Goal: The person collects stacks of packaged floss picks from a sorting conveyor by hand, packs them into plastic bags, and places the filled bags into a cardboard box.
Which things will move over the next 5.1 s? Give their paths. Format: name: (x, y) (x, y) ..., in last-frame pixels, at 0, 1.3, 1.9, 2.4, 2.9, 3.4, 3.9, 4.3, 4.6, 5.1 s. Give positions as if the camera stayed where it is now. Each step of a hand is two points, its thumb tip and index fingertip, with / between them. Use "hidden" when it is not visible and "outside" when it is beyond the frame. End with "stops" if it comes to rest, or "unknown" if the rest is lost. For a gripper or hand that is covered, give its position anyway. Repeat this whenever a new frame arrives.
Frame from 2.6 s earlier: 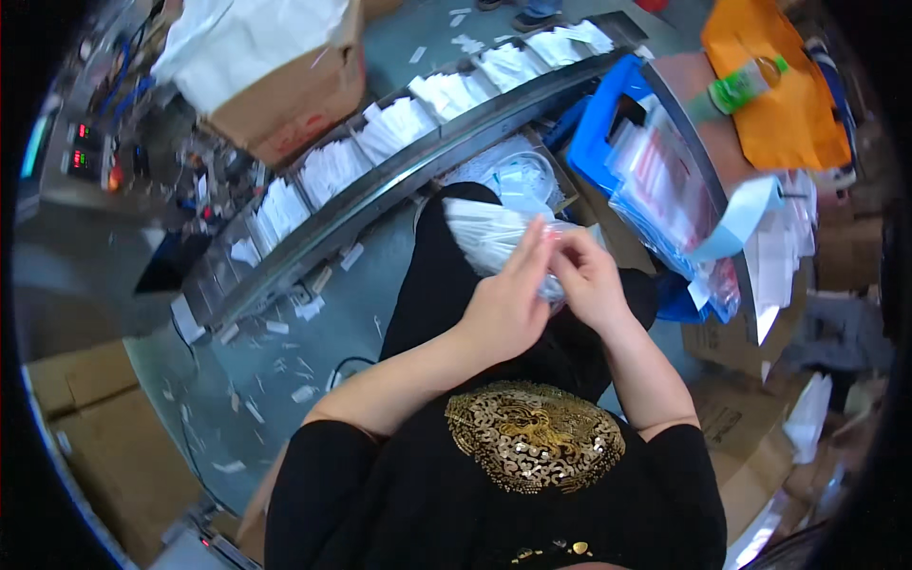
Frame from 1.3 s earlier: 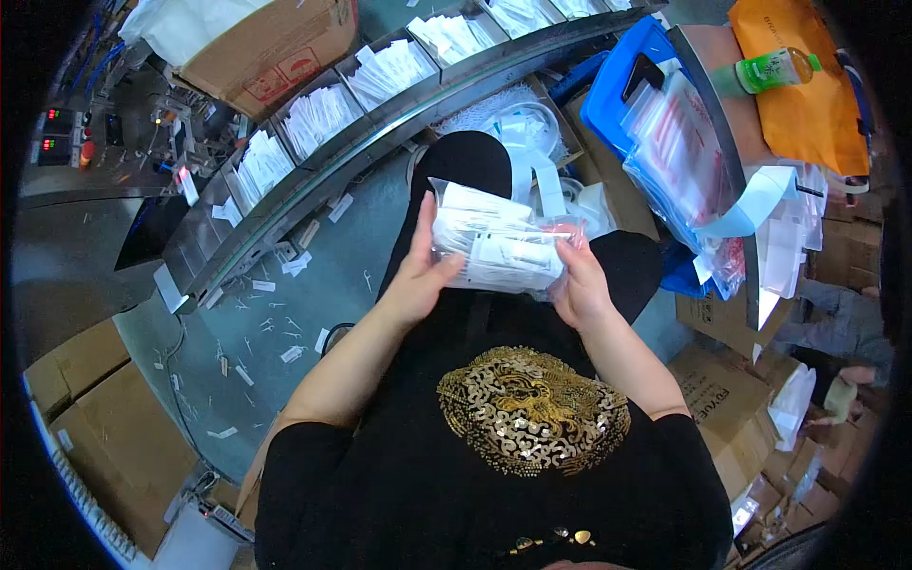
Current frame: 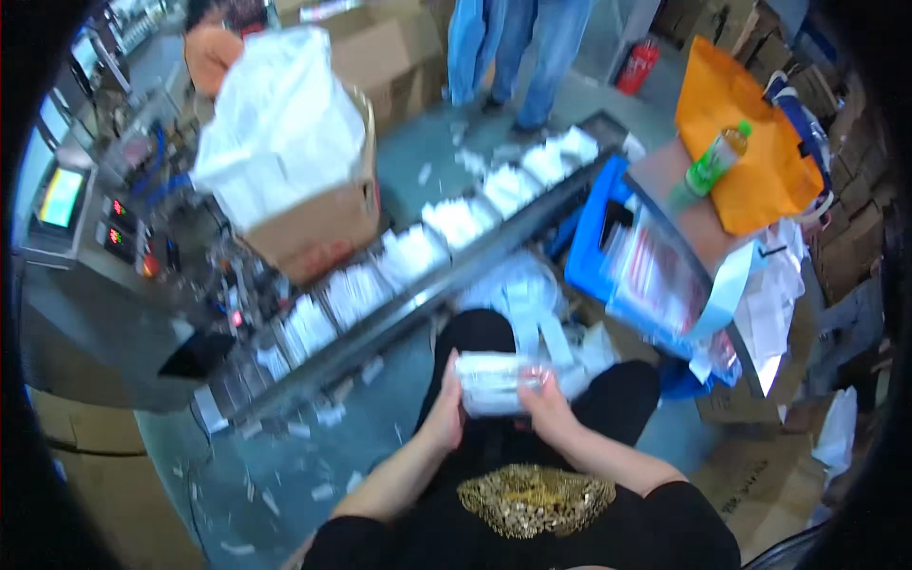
clear plastic bag of packaged floss picks: (499, 385) (482, 378) (492, 366) (529, 380) (533, 372) (523, 373) (524, 364) (508, 365) (504, 369) (516, 361)
left hand: (459, 376)/(459, 355) (448, 350)/(469, 336) (449, 347)/(476, 339) (469, 352)/(503, 333) (480, 346)/(502, 324) (487, 353)/(509, 337) (484, 344)/(511, 330) (464, 344)/(493, 337) (466, 340)/(495, 333) (485, 338)/(512, 332)
right hand: (526, 387)/(529, 373) (512, 403)/(513, 382) (515, 407)/(519, 399) (558, 408)/(562, 397) (566, 395)/(561, 382) (566, 396)/(562, 388) (555, 377)/(555, 367) (538, 382)/(544, 368) (538, 385)/(546, 376) (554, 398)/(561, 387)

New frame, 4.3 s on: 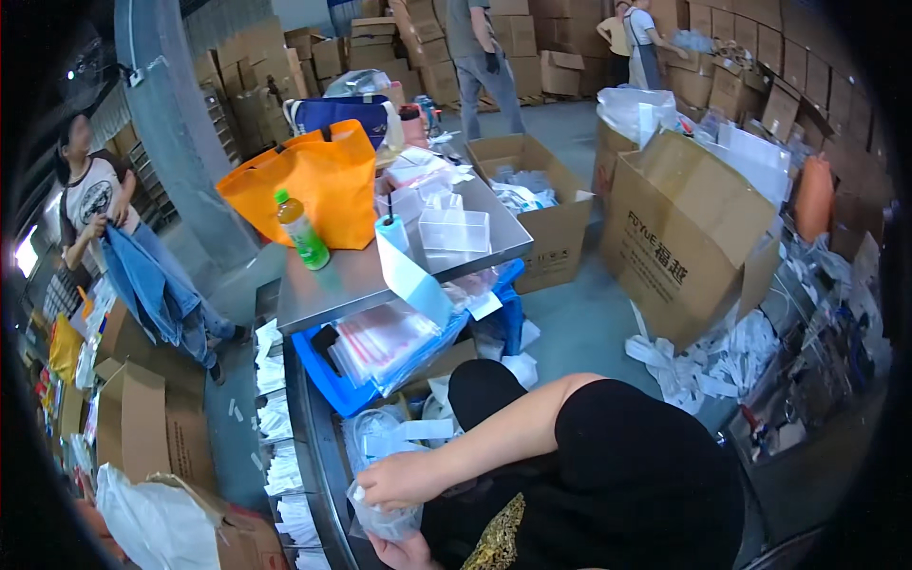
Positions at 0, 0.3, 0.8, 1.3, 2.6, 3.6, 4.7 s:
clear plastic bag of packaged floss picks: (386, 516) (385, 522) (375, 514) (385, 516) (367, 518) (383, 524) hidden
left hand: (370, 533)/(373, 510) (366, 532)/(368, 508) (365, 520)/(370, 497) (364, 513)/(371, 491) (353, 537)/(345, 510) (374, 535)/(372, 511) (403, 540)/(393, 539)
right hand: (389, 510)/(379, 502) (382, 517)/(379, 507) (397, 510)/(389, 501) (390, 511)/(379, 504) (372, 512)/(368, 505) (379, 512)/(366, 514) (424, 502)/(415, 500)

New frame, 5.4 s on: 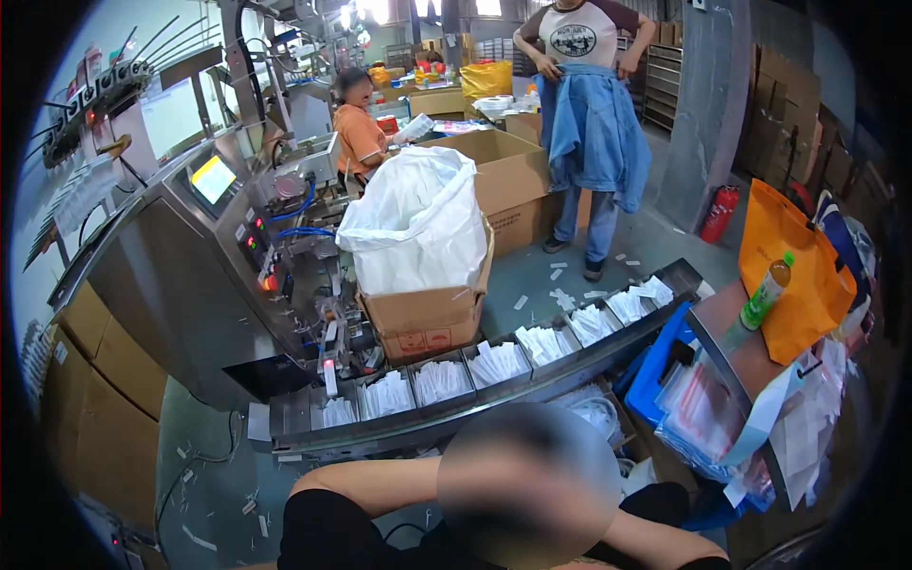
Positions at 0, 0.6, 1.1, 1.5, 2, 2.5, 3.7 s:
clear plastic bag of packaged floss picks: hidden (545, 472) (538, 506) (547, 509) (539, 506) (548, 513) (512, 502)
left hand: (523, 490)/(524, 484) (515, 483)/(518, 474) (538, 493)/(540, 483) (541, 494)/(541, 489) (539, 498)/(541, 487) (538, 528)/(552, 506) (473, 475)/(487, 475)
right hand: (539, 528)/(536, 485) (560, 501)/(567, 487) (549, 499)/(554, 492) (547, 503)/(552, 480) (544, 499)/(547, 489) (579, 521)/(584, 514) (546, 517)/(544, 475)

